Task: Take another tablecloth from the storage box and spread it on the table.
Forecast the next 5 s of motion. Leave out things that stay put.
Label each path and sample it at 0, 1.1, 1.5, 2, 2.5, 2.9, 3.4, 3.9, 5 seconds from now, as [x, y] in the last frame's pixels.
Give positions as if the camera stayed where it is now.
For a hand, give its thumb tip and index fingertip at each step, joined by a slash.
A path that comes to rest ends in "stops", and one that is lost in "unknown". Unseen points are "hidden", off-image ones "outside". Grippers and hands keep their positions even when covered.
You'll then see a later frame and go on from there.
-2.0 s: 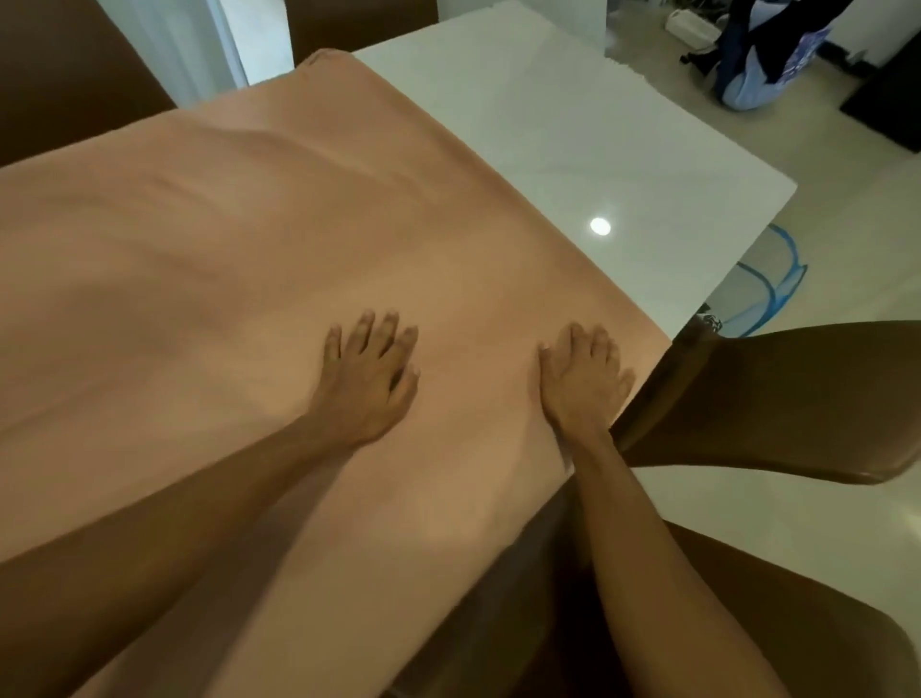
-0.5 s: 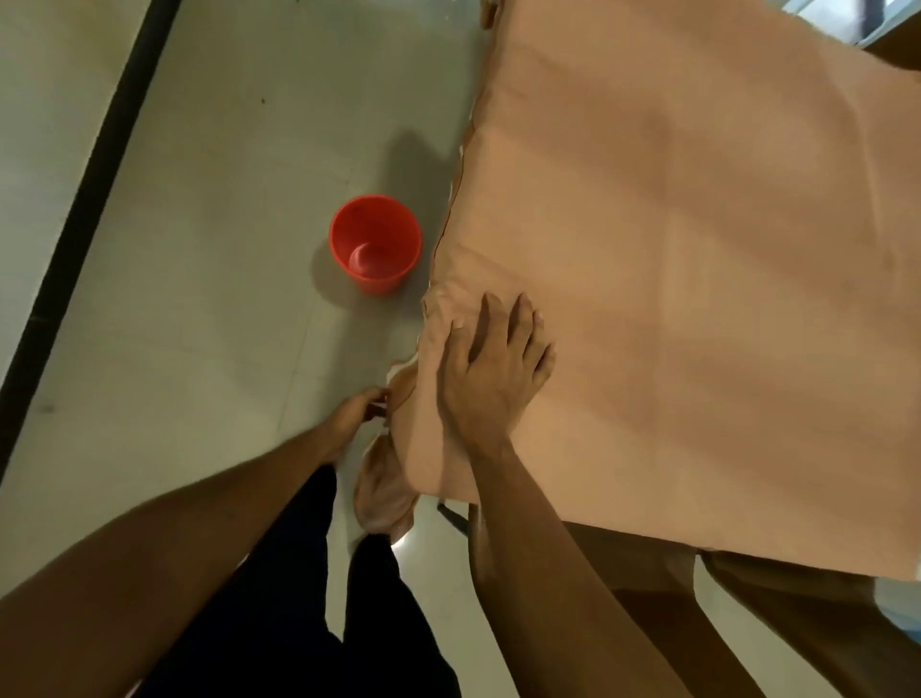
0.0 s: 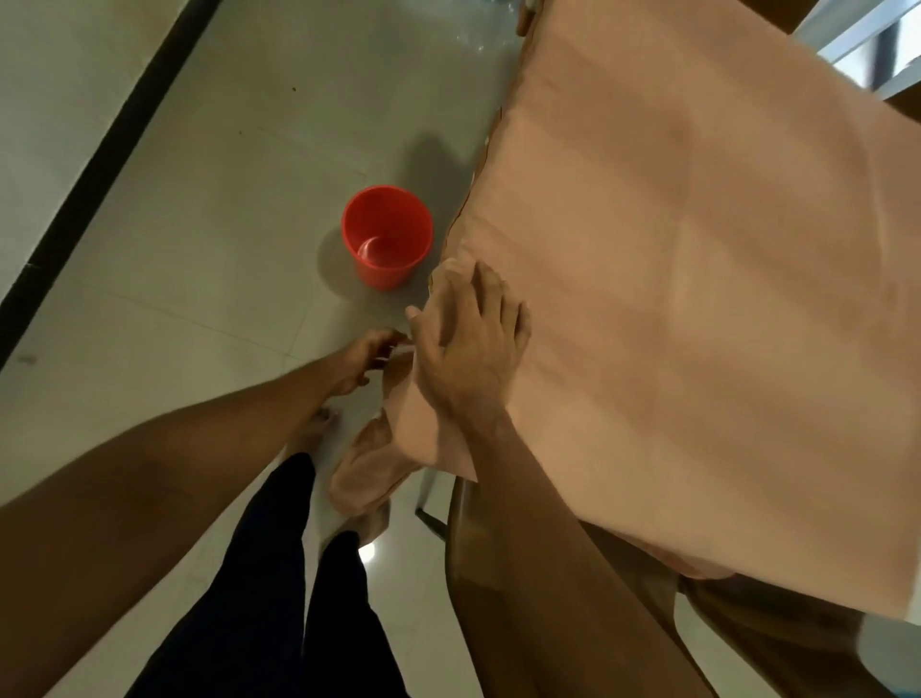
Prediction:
orange-brown tablecloth: [669, 302] [728, 369] [811, 413] [758, 366] [764, 349] [737, 320] [736, 194] [756, 198] [738, 136]
left hand: [402, 336]/[415, 347] [478, 402]/[462, 343] [587, 493]/[582, 499] [494, 367]/[495, 303] [555, 338]/[516, 321] [580, 216]/[573, 183] [587, 76]/[592, 57] [607, 32]/[607, 16] outside
right hand: [423, 310]/[457, 272] [483, 316]/[461, 310] [734, 284]/[725, 253] [532, 387]/[544, 336] [759, 374]/[764, 358] [605, 249]/[612, 222] [682, 45]/[690, 16] [626, 10]/outside outside

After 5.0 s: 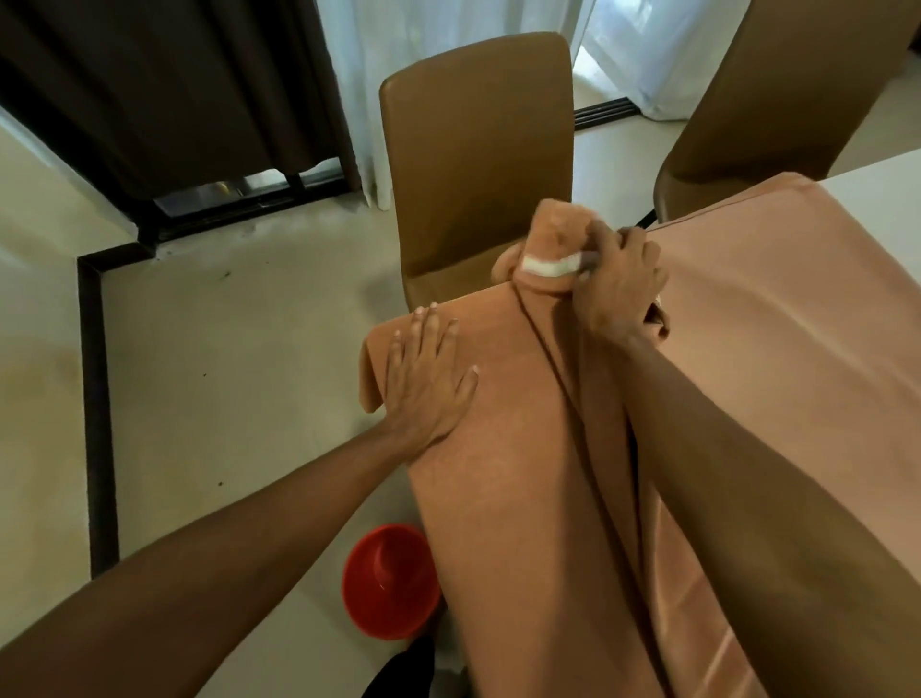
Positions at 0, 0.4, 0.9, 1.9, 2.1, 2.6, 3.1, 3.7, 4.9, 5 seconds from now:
orange-brown tablecloth: [662, 446] [677, 450] [692, 475] [780, 633] [834, 695] outside [844, 640] outside outside outside
left hand: [471, 364]/[449, 316] [497, 352]/[481, 312] [503, 354]/[483, 312] outside/[765, 675] outside outside outside outside outside outside
right hand: [587, 261]/[593, 233] [578, 320]/[578, 296] [635, 395]/[630, 360] outside outside outside outside outside outside outside

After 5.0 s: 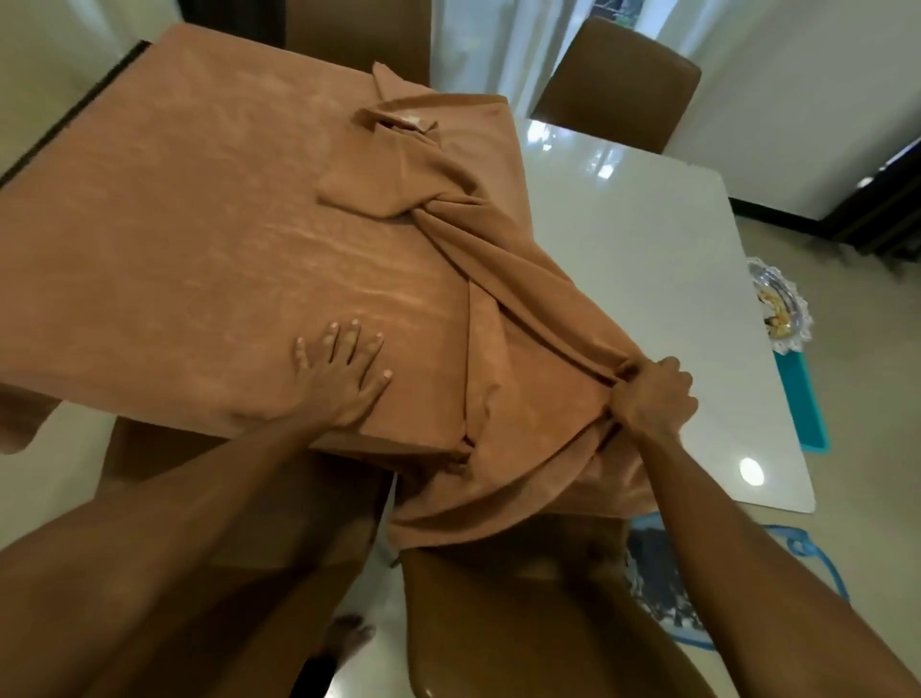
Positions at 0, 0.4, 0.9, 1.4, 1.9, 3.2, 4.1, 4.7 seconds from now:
orange-brown tablecloth: [317, 273] [393, 296] [480, 331] [447, 315] [507, 313] [546, 280] [557, 243] [575, 221]
left hand: [385, 369]/[375, 335] [444, 405]/[420, 372] [498, 426]/[471, 405] [536, 368]/[520, 335] [537, 368]/[508, 338] [606, 260]/[563, 256] [631, 231]/[602, 213] [665, 200]/[643, 183]
right hand: [630, 388]/[631, 380] [590, 411]/[590, 368] [724, 413]/[702, 399] [621, 347]/[606, 313] [713, 303]/[708, 290] [705, 233]/[698, 225] [656, 238]/[644, 223] [676, 195]/[664, 185]

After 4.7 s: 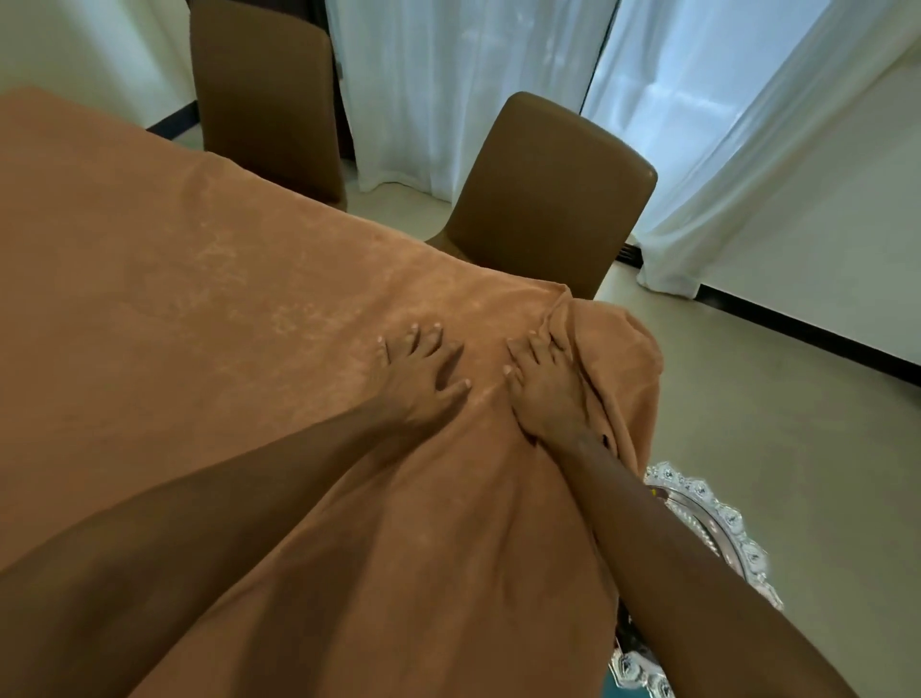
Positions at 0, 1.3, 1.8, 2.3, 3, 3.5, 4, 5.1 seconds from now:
orange-brown tablecloth: [288, 389] [375, 400] [379, 429] [344, 463] [241, 536] [195, 649] outside outside
left hand: [469, 376]/[460, 337] [583, 382]/[571, 338] [577, 406]/[572, 364] [555, 485]/[555, 429] [475, 687]/[481, 614] outside outside outside
right hand: [511, 367]/[515, 341] [611, 364]/[634, 343] unknown

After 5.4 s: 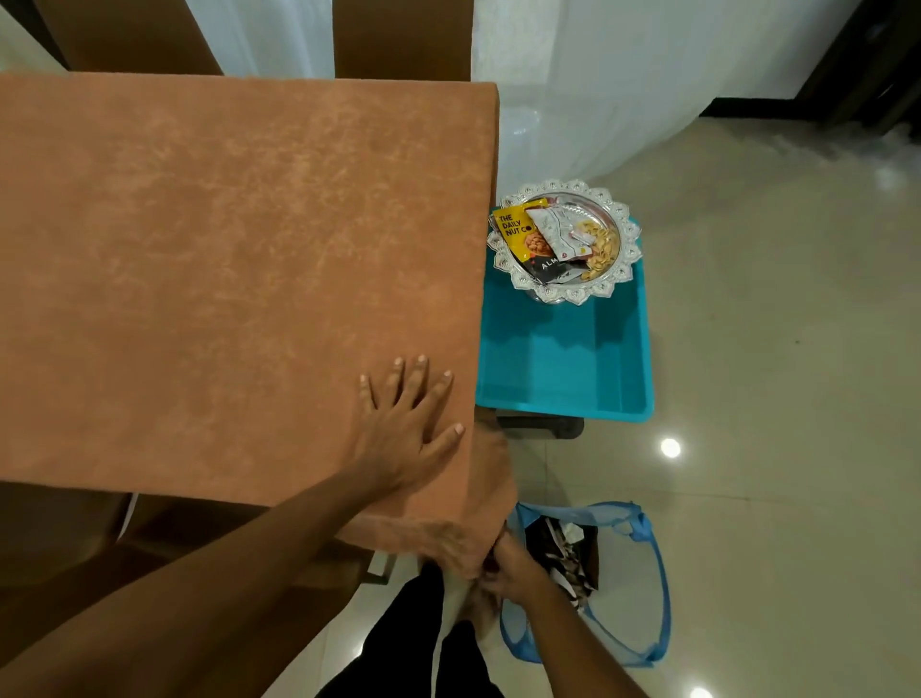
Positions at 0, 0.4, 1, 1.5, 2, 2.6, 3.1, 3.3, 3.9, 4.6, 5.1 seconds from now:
orange-brown tablecloth: [252, 295] [235, 291] [252, 278] [229, 264] [278, 202] [319, 170] [307, 177] [309, 179] [300, 184] [252, 239] [171, 296]
left hand: [456, 422]/[443, 369] [460, 427]/[445, 372] [430, 301]/[416, 266] [417, 274]/[404, 245] [425, 167]/[406, 145] [440, 114]/[420, 90] [436, 119]/[420, 96] [437, 118]/[420, 96] [442, 123]/[425, 103] [417, 239]/[402, 210] [380, 397]/[368, 355]
right hand: [478, 524]/[466, 539] [501, 445]/[492, 436] [448, 283]/[464, 273] [427, 242]/[438, 221] [443, 151]/[458, 130] [452, 93]/[477, 77] [452, 90]/[474, 69] [441, 102]/[458, 83] [436, 85]/[459, 71] [418, 211]/[433, 191] [394, 357]/[417, 329]

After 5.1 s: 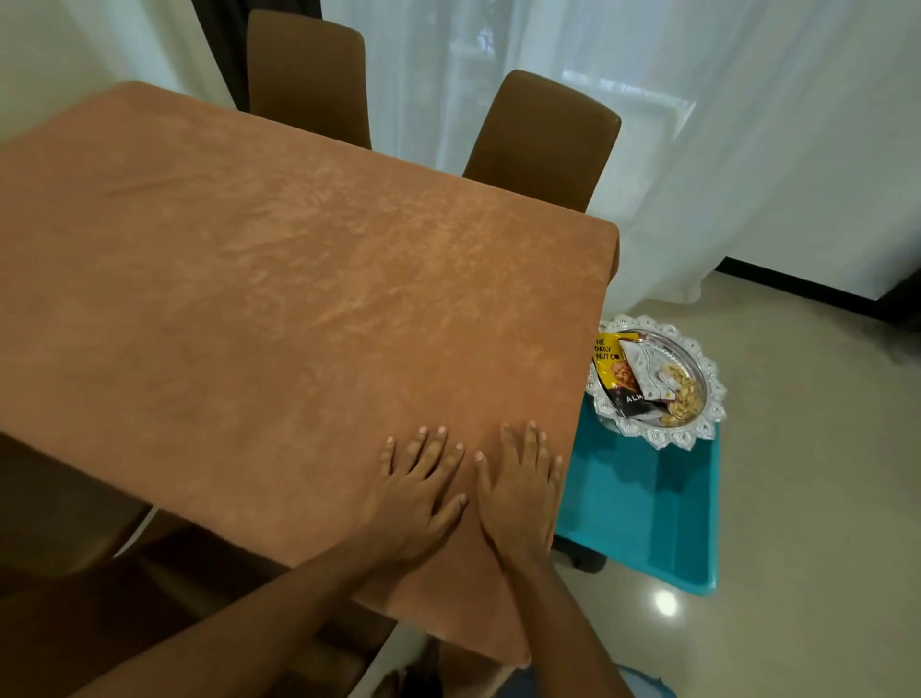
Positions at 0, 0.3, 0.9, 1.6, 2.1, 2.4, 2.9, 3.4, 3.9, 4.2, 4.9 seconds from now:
orange-brown tablecloth: [302, 338] [306, 342] [281, 336] [171, 318] [131, 285] [126, 274] [47, 253] outside [10, 231] [60, 228] [106, 184]
left hand: [461, 493]/[457, 444] [457, 532]/[452, 476] [372, 527]/[369, 470] [48, 409]/[72, 370] outside outside outside outside outside [6, 168]/[33, 153] [124, 106]/[148, 94]
right hand: [483, 455]/[507, 431] [480, 507]/[504, 478] [475, 510]/[502, 481] [92, 424]/[138, 396] [59, 372]/[109, 349] outside outside outside outside/[30, 199] [25, 168]/[68, 169] [100, 110]/[139, 116]

